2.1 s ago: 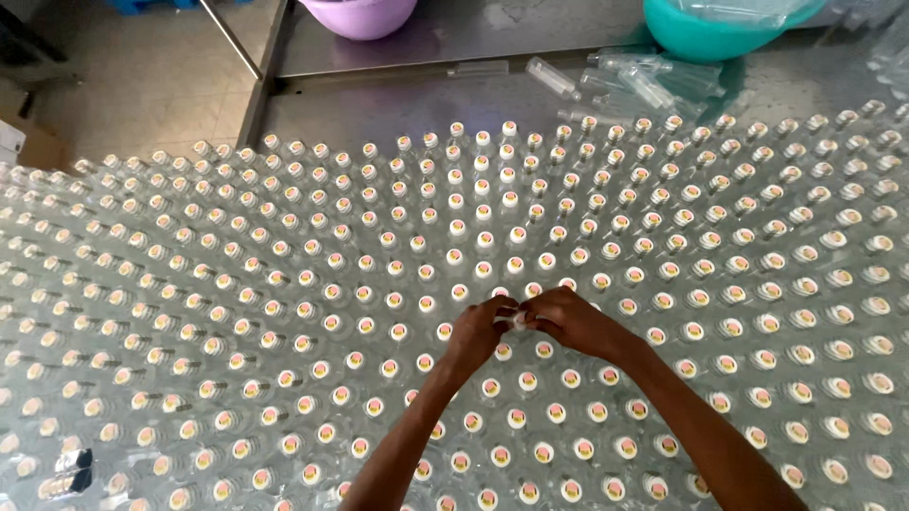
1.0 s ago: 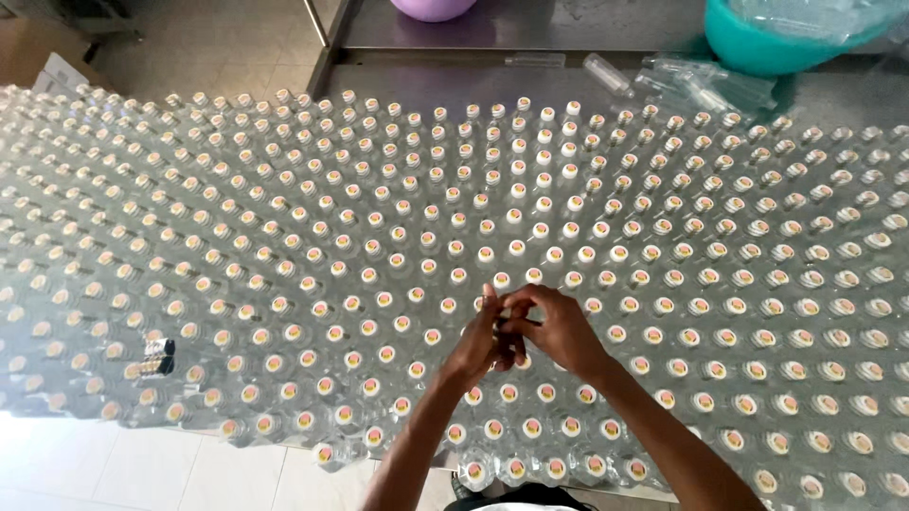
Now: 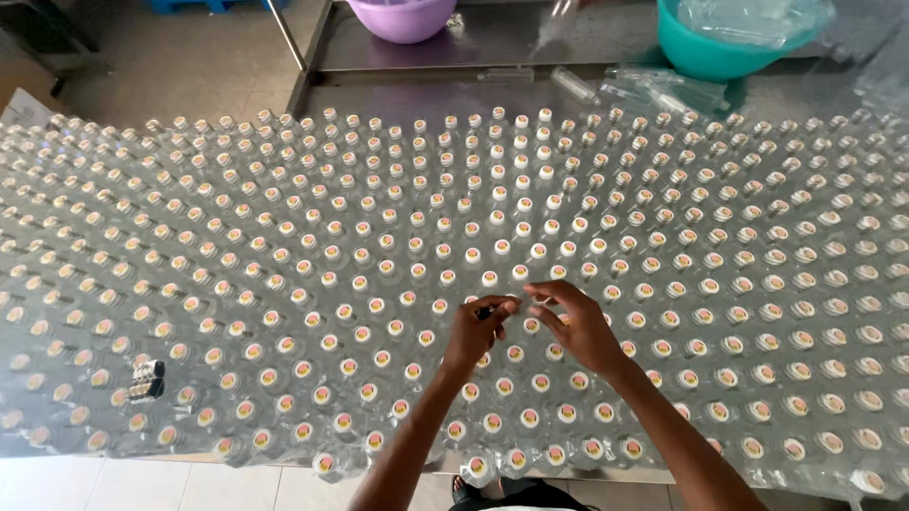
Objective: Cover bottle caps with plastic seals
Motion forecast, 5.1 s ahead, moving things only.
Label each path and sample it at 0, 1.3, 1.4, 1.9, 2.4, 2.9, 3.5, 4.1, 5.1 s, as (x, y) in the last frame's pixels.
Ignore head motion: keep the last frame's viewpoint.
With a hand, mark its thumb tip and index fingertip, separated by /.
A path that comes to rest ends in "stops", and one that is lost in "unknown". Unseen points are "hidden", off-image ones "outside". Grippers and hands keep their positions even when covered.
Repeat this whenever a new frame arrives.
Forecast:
bunch of plastic seals: (484, 312) hidden hidden hidden hidden (455, 351) (342, 422) (363, 368) hidden
clear plastic seal: (521, 299) (514, 265) (516, 269) (519, 270) (519, 270) hidden hidden hidden hidden
clear plastic seal: hidden hidden hidden hidden hidden hidden (350, 375) (405, 347) (488, 270)
left hand: (512, 306)/(515, 303) (512, 275)/(515, 261) (512, 274)/(514, 261) (513, 281)/(513, 269) (493, 274)/(489, 268) (432, 295)/(478, 303) (328, 377)/(367, 372) (389, 353)/(399, 347) (482, 275)/(486, 266)
right hand: (532, 310)/(527, 293) (526, 265)/(527, 264) (528, 269)/(527, 266) (526, 277)/(510, 255) (523, 285)/(513, 265) (447, 334)/(446, 310) (369, 378)/(365, 366) (415, 346)/(409, 327) (495, 269)/(489, 263)

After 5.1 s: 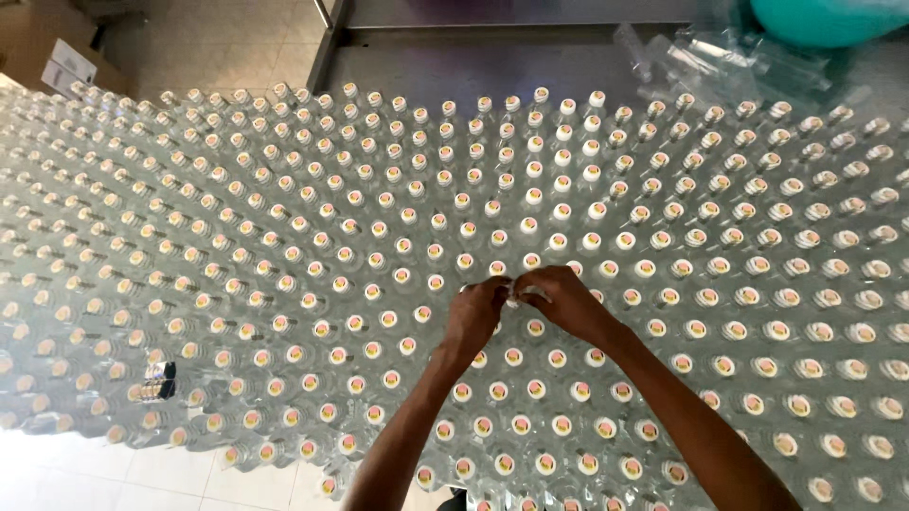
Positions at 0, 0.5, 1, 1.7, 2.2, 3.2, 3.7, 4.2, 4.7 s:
bunch of plastic seals: hidden hidden hidden (390, 435) (376, 454) (462, 278) hidden hidden hidden
clear plastic seal: hidden hidden hidden hidden (389, 424) (495, 269) (492, 250) (492, 264) (494, 267)
left hand: (504, 295)/(509, 284) (506, 304)/(510, 290) (493, 290)/(492, 275) (385, 377)/(426, 409) (376, 406)/(412, 436) (489, 279)/(492, 266) (489, 255)/(492, 252) (487, 269)/(492, 259) (483, 277)/(489, 263)
right hand: (518, 296)/(512, 289) (522, 300)/(512, 282) (530, 303)/(511, 277) (398, 403)/(400, 393) (390, 436)/(390, 420) (502, 274)/(493, 259) (506, 248)/(493, 236) (498, 264)/(495, 252) (510, 276)/(500, 256)

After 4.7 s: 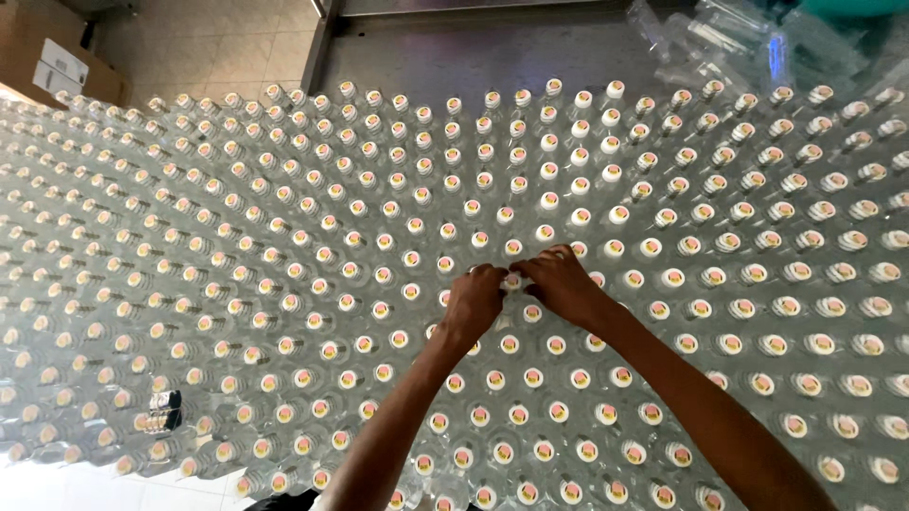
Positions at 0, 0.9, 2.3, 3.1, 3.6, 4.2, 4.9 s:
bunch of plastic seals: hidden (490, 290) hidden hidden hidden (473, 435) (529, 393)
left hand: (499, 292)/(505, 276) (520, 280)/(527, 276) (540, 279)/(547, 261) (539, 284)/(542, 260) (534, 285)/(525, 254) (444, 370)/(510, 382) (572, 396)/(570, 371)
right hand: (528, 290)/(517, 270) (540, 278)/(538, 263) (558, 275)/(552, 260) (556, 287)/(550, 260) (556, 287)/(545, 264) (476, 419)/(471, 394) (592, 401)/(585, 381)

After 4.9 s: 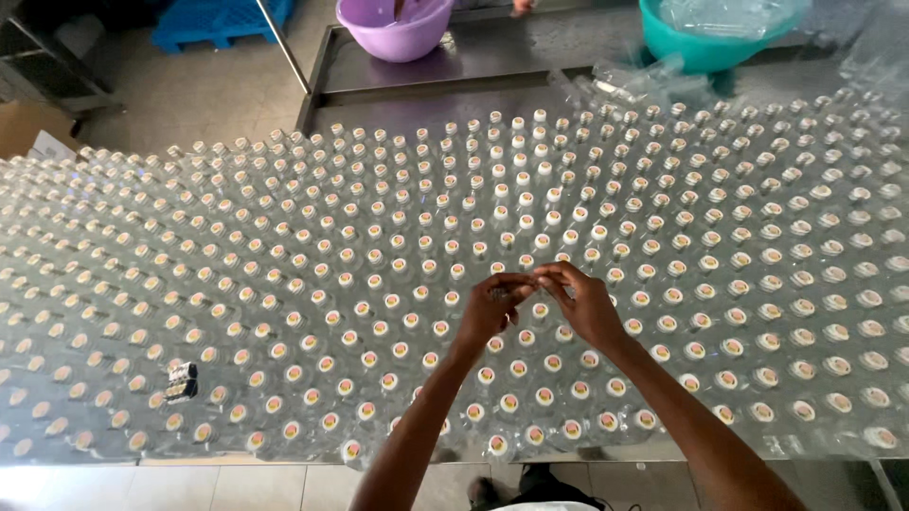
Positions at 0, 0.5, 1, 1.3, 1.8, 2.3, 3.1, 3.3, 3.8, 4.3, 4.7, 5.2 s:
bunch of plastic seals: (498, 295) (523, 229) (525, 232) (526, 234) (528, 237) (517, 269) (549, 217) (548, 225) (546, 238) (542, 253) (539, 267) (515, 306)
clear plastic seal: (535, 280) (547, 220) (542, 232) (542, 233) hidden hidden hidden hidden hidden hidden hidden hidden
clear plastic seal: hidden hidden hidden hidden hidden (522, 240) (573, 211) (572, 216) (572, 227) (572, 231) hidden hidden
left hand: (530, 287)/(526, 276) (541, 224)/(542, 223) (533, 241)/(537, 226) (533, 244)/(533, 215) (512, 195)/(542, 209) (512, 229)/(537, 242) (564, 220)/(569, 210) (557, 229)/(567, 218) (565, 235)/(570, 220) (565, 218)/(563, 208) (538, 221)/(558, 237) (516, 255)/(543, 273)
right hand: (542, 278)/(535, 268) (558, 218)/(554, 213) (553, 230)/(547, 222) (548, 239)/(543, 226) (534, 239)/(532, 219) (532, 244)/(527, 231) (582, 215)/(581, 207) (583, 216)/(580, 211) (582, 232)/(571, 205) (578, 237)/(568, 216) (542, 258)/(540, 238) (531, 283)/(524, 269)

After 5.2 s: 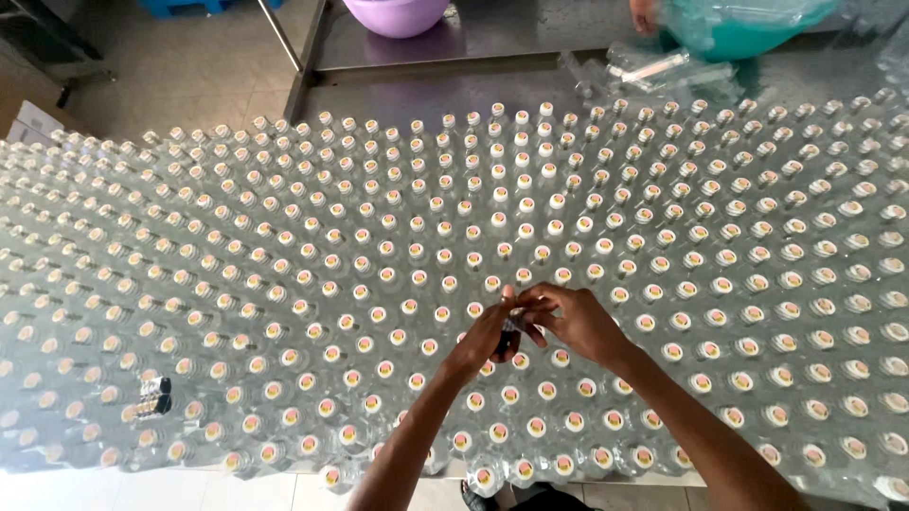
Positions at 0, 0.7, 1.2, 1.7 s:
bunch of plastic seals: (507, 338) (534, 257) (578, 229) hidden
clear plastic seal: (516, 311) (575, 250) (606, 223) (609, 231)
left hand: (511, 284)/(539, 301) (566, 255)/(565, 247) (596, 229)/(602, 224) (598, 232)/(601, 230)
right hand: (526, 315)/(519, 298) (587, 256)/(582, 240) (614, 227)/(607, 210) (621, 233)/(612, 221)

